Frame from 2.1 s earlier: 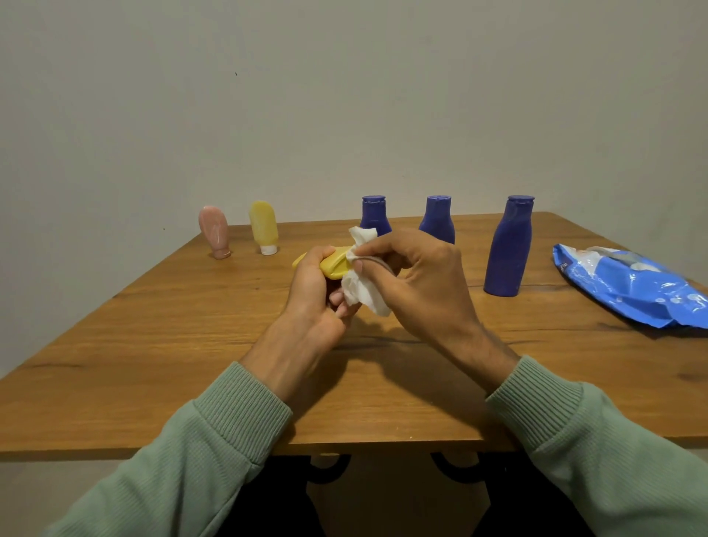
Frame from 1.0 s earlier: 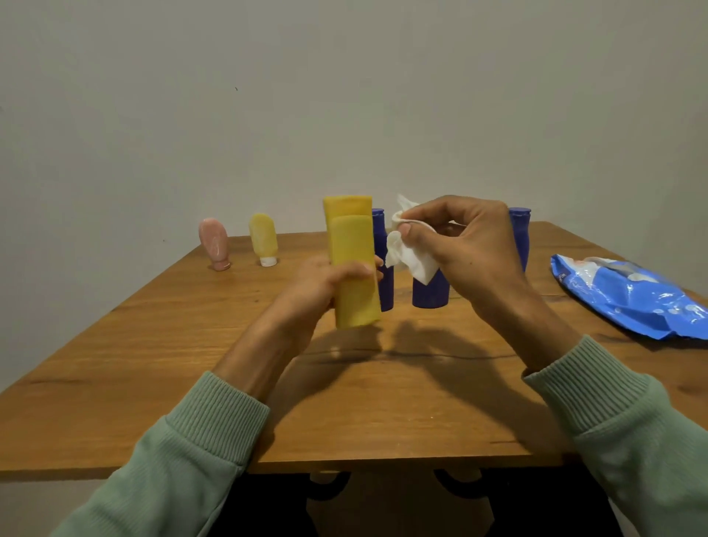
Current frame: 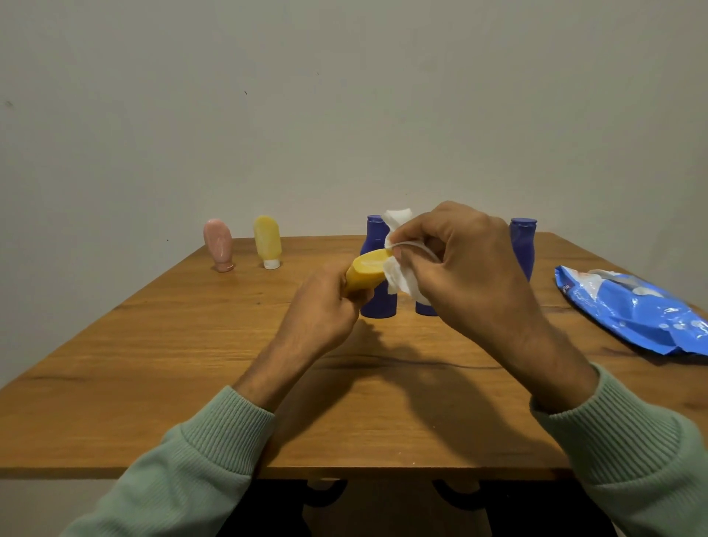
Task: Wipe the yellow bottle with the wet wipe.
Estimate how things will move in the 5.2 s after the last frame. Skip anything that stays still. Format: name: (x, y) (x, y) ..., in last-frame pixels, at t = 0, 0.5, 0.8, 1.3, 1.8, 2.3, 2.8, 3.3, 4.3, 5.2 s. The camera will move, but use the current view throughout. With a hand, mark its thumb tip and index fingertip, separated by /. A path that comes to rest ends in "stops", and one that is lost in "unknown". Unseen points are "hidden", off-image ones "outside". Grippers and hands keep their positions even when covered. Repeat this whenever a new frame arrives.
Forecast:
yellow flat bottle: (365, 271) (367, 278) (356, 287) (372, 275) (367, 279) (378, 276) (385, 283) (395, 285) hidden (307, 275)
white wet wipe: (402, 262) (400, 266) (370, 283) (416, 272) (389, 269) (398, 264) (394, 266) (395, 268) (419, 280) (358, 324)
left hand: (370, 289)/(373, 272) (358, 296)/(374, 282) (360, 290)/(367, 296) (357, 290)/(375, 274) (358, 298)/(374, 288) (366, 294)/(373, 279) (363, 295)/(370, 280) (373, 301)/(379, 287) (372, 277)/(365, 245) (333, 283)/(328, 259)
right hand: (398, 246)/(392, 229) (395, 247)/(387, 231) (362, 267)/(352, 253) (408, 243)/(399, 233) (383, 250)/(374, 234) (393, 242)/(385, 226) (388, 246)/(383, 231) (388, 248)/(380, 234) (412, 256)/(401, 249) (353, 309)/(346, 301)

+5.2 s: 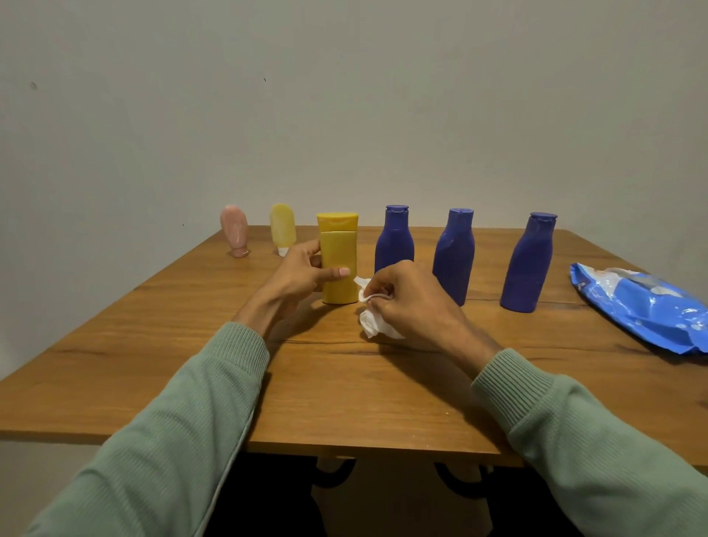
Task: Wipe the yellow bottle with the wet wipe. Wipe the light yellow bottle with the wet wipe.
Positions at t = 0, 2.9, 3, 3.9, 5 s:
light yellow bottle with white cap: (283, 228) hidden (321, 215) (374, 266) (377, 270)
white wet wipe: (373, 312) (332, 260) (349, 264) (409, 280) (421, 306)
right hand: (369, 297)/(362, 289) (331, 239)/(328, 225) (352, 247)/(349, 230) (403, 266)/(398, 242) (400, 286)/(397, 280)

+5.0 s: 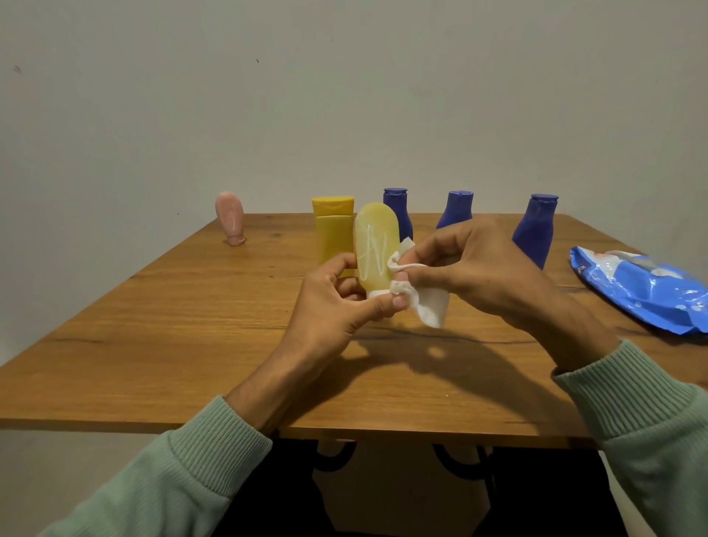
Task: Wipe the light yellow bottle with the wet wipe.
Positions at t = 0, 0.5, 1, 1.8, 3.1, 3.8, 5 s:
light yellow bottle with white cap: (376, 251) (377, 257) (380, 259) (391, 230) (384, 255) (386, 259) (398, 282)
white wet wipe: (420, 289) (408, 283) (391, 273) (381, 272) (413, 268) (393, 270) (415, 249)
left hand: (405, 304)/(383, 263) (404, 303)/(390, 275) (410, 310)/(391, 280) (411, 311)/(394, 268) (406, 299)/(397, 272) (412, 315)/(398, 278) (418, 323)/(402, 281)
right hand: (399, 269)/(396, 263) (392, 269)/(385, 254) (389, 272)/(380, 250) (380, 283)/(371, 258) (401, 254)/(395, 237) (384, 273)/(377, 252) (406, 242)/(406, 223)

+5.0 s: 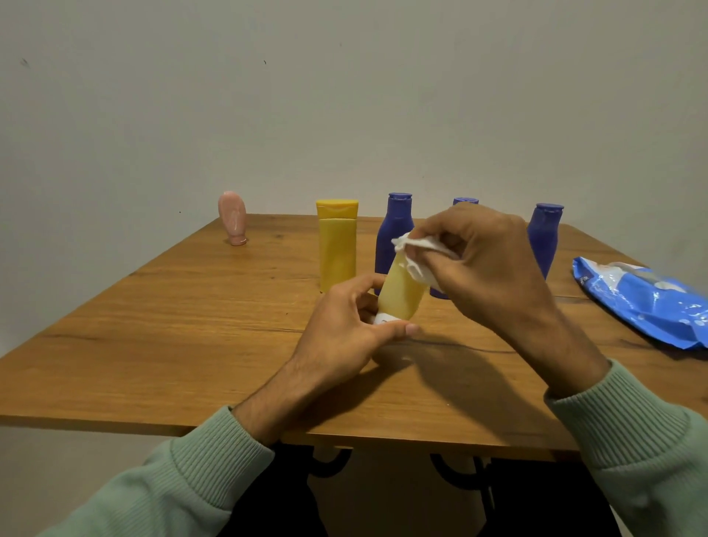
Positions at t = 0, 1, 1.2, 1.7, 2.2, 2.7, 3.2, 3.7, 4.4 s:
light yellow bottle with white cap: (402, 287) (405, 270) (389, 263) (410, 274) (384, 260) (403, 271) (388, 255) (403, 269) (402, 268)
white wet wipe: (419, 255) (431, 244) (421, 274) (439, 236) (423, 284) (429, 251) (439, 299) (428, 255) (465, 222)
left hand: (420, 329)/(405, 286) (420, 318)/(408, 281) (409, 305)/(405, 274) (419, 323)/(414, 286) (400, 290)/(403, 273) (416, 318)/(412, 287) (402, 291)/(398, 269) (419, 318)/(407, 283) (420, 313)/(406, 284)
right hand: (411, 247)/(411, 228) (422, 228)/(423, 214) (403, 261)/(399, 248) (430, 219)/(433, 202) (405, 275)/(397, 261) (416, 242)/(410, 222) (419, 296)/(405, 285) (416, 240)/(411, 221) (457, 206)/(463, 189)

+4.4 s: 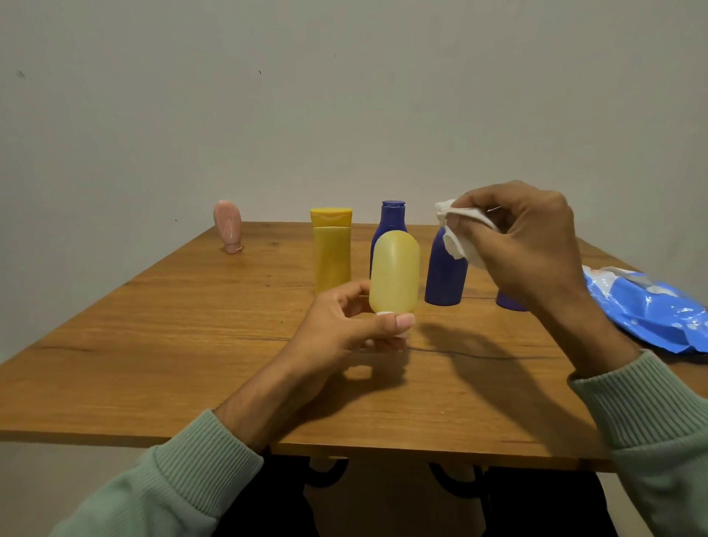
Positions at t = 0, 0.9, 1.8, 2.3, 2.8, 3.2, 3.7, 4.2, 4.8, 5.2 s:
light yellow bottle with white cap: (395, 277) (384, 274) (394, 270) (384, 265) (388, 256) (371, 259) (376, 260) (376, 264) (391, 284) (395, 280)
white wet wipe: (457, 230) (409, 292) (431, 252) (414, 263) (429, 255) (436, 249) (405, 295) (403, 295) (400, 270) (405, 266)
left hand: (412, 322)/(399, 293) (414, 326)/(398, 293) (410, 320)/(394, 279) (410, 309)/(401, 274) (390, 293)/(391, 264) (381, 289)/(396, 275) (398, 301)/(403, 276) (402, 312)/(404, 285) (415, 328)/(407, 289) (414, 330)/(410, 298)
right hand: (448, 215)/(454, 198) (395, 288)/(382, 268) (421, 245)/(417, 225) (397, 249)/(398, 229) (411, 242)/(413, 223) (420, 235)/(425, 217) (388, 286)/(378, 264) (387, 292)/(373, 273) (387, 285)/(381, 260) (395, 271)/(391, 246)

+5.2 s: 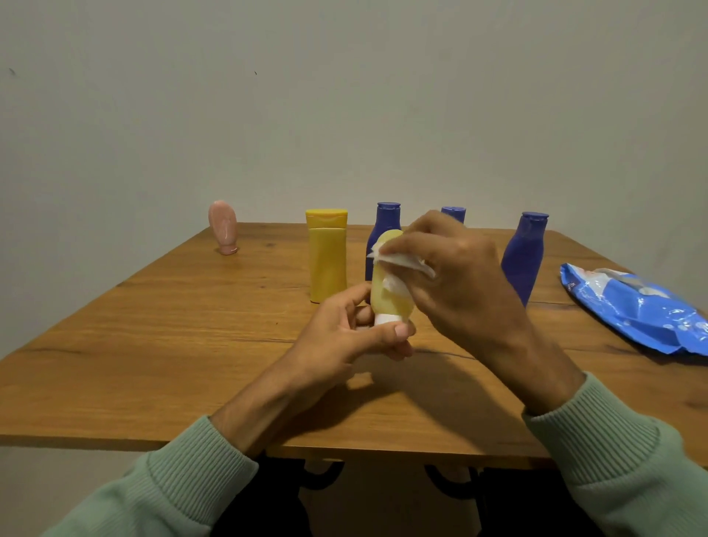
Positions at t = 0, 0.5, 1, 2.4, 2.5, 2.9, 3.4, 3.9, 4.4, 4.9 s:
light yellow bottle with white cap: (389, 281) (373, 268) (375, 272) (395, 295) (395, 295) (386, 251) (395, 301) (399, 278) (379, 267) (375, 268)
white wet wipe: (399, 267) (403, 291) (408, 278) (416, 254) (422, 249) (388, 317) (419, 259) (442, 248) (429, 296) (420, 273)
left hand: (409, 331)/(404, 299) (394, 315)/(398, 288) (397, 317)/(399, 289) (413, 342)/(401, 290) (412, 342)/(400, 289) (396, 338)/(397, 295) (410, 344)/(400, 289) (415, 333)/(407, 289) (399, 301)/(407, 285) (385, 294)/(404, 290)
right hand: (389, 272)/(386, 247) (386, 283)/(375, 266) (389, 264)/(385, 246) (403, 240)/(402, 222) (408, 233)/(409, 215) (365, 320)/(350, 302) (401, 240)/(401, 225) (435, 217)/(432, 221) (402, 281)/(401, 271) (398, 256)/(393, 241)

